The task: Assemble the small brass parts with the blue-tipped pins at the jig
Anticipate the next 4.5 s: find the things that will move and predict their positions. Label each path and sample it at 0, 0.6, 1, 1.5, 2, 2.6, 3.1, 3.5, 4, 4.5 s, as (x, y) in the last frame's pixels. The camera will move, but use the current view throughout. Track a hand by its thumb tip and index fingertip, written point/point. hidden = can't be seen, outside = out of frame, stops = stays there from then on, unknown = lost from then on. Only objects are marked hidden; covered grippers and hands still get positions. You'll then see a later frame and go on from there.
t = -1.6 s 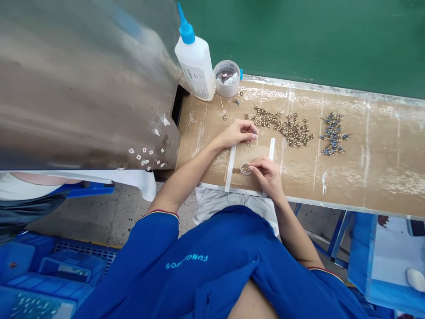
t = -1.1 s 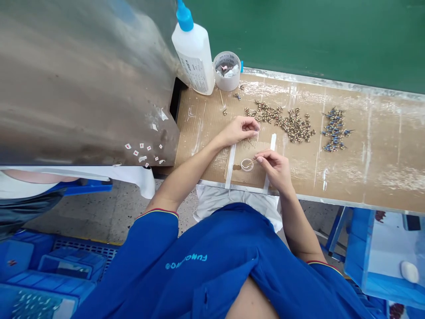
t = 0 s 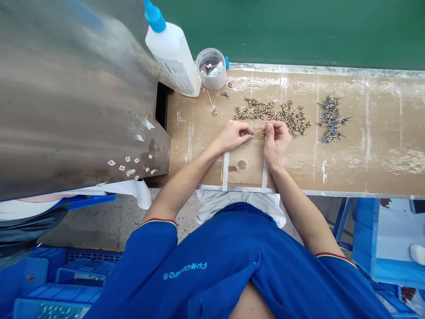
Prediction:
thin wooden toothpick applicator: (258, 131) (256, 132) (257, 132) (260, 133) (241, 164) hidden hidden hidden hidden hidden
blue-tipped pin: (252, 136) (251, 136) (252, 137) (252, 136) (250, 136) (249, 132) (249, 132) (248, 127) stops
small brass part: hidden hidden hidden hidden hidden hidden hidden (257, 117) (250, 122) (248, 126)
left hand: (251, 138)/(252, 138) (251, 139)/(249, 140) (251, 139)/(249, 140) (251, 139)/(250, 140) (251, 138)/(250, 138) (250, 135)/(249, 135) (251, 134)/(248, 134) (250, 129)/(248, 131) (248, 126)/(246, 131) (247, 129)/(243, 135)
right hand: (269, 123)/(264, 125) (261, 127)/(256, 130) (261, 128)/(255, 132) (271, 128)/(264, 129) (244, 167)/(239, 164) (262, 119)/(256, 119) (259, 125)/(254, 127) (257, 117)/(255, 122) (248, 120)/(248, 121) (247, 125)/(248, 128)

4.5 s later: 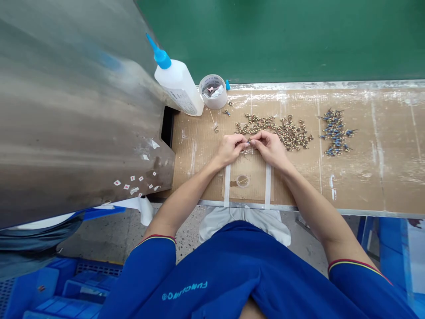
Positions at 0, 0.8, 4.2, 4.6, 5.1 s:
blue-tipped pin: hidden hidden (163, 193) (252, 145) (250, 144)
left hand: (249, 144)/(244, 149) (249, 143)/(248, 145) (174, 185)/(162, 177) (251, 147)/(250, 146) (252, 147)/(249, 145)
right hand: (248, 141)/(249, 143) (249, 140)/(249, 141) (277, 134)/(277, 138) (249, 179)/(245, 169) (241, 184)/(240, 184)

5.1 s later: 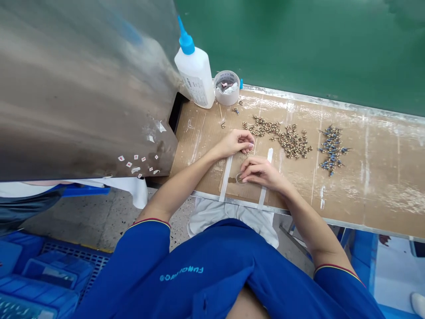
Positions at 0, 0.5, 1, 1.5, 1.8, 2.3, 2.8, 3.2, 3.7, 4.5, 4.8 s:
left hand: (254, 148)/(252, 145) (254, 147)/(252, 146) (254, 154)/(253, 152) (256, 155)/(253, 153) (256, 155)/(253, 153) (254, 154)/(254, 153) (255, 155)/(253, 155) (255, 156)/(251, 155) (254, 155)/(252, 156) (258, 143)/(250, 141) (259, 144)/(249, 142)
right hand: (240, 181)/(238, 181) (239, 177)/(240, 181) (265, 146)/(262, 150) (266, 142)/(265, 146) (265, 143)/(264, 147) (262, 144)/(262, 149) (263, 146)/(261, 151) (261, 147)/(261, 152) (256, 161)/(256, 166) (257, 143)/(254, 133) (258, 144)/(257, 143)

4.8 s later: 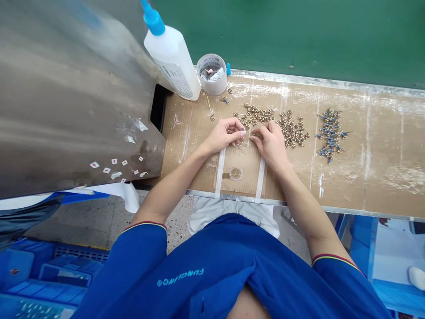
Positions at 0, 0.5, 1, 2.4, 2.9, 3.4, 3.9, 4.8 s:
blue-tipped pin: (244, 132) (244, 132) (247, 136) (249, 142) (247, 146) (248, 139) (248, 142) (248, 142)
small brass part: hidden hidden (256, 137) (251, 142) (249, 145) (251, 137) (250, 141) (250, 142)
left hand: (251, 135)/(242, 134) (251, 135)/(241, 134) (252, 141)/(247, 139) (249, 144)/(244, 148) (246, 149)/(241, 152) (250, 143)/(246, 144) (249, 145)/(243, 148) (249, 145)/(243, 149)
right hand: (251, 136)/(251, 134) (254, 142)/(258, 143) (254, 138)/(254, 140) (247, 142)/(253, 145) (248, 148)/(250, 150) (249, 138)/(252, 140) (248, 144)/(252, 146) (246, 143)/(253, 147)

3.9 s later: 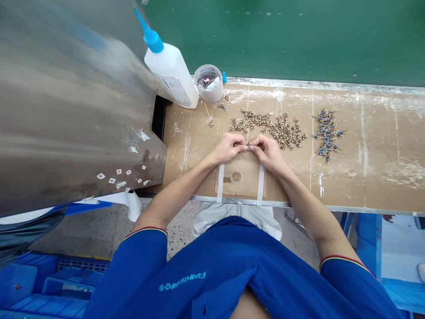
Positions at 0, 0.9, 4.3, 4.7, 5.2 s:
left hand: (248, 148)/(242, 152) (248, 148)/(243, 152) (72, 259)/(45, 273) (246, 139)/(243, 138) (249, 140)/(246, 139)
right hand: (247, 147)/(251, 149) (245, 147)/(252, 150) (275, 126)/(273, 130) (254, 150)/(249, 153) (234, 177)/(234, 174)

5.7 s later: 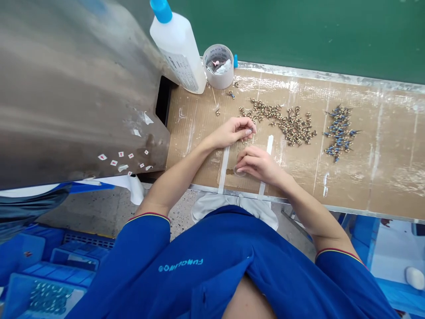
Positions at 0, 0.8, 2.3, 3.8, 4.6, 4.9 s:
blue-tipped pin: (253, 131) (252, 128) (255, 137) (254, 139) stops
right hand: (236, 169)/(235, 171) (238, 167)/(239, 171) (266, 130)/(264, 134) (263, 133)/(263, 137) stops

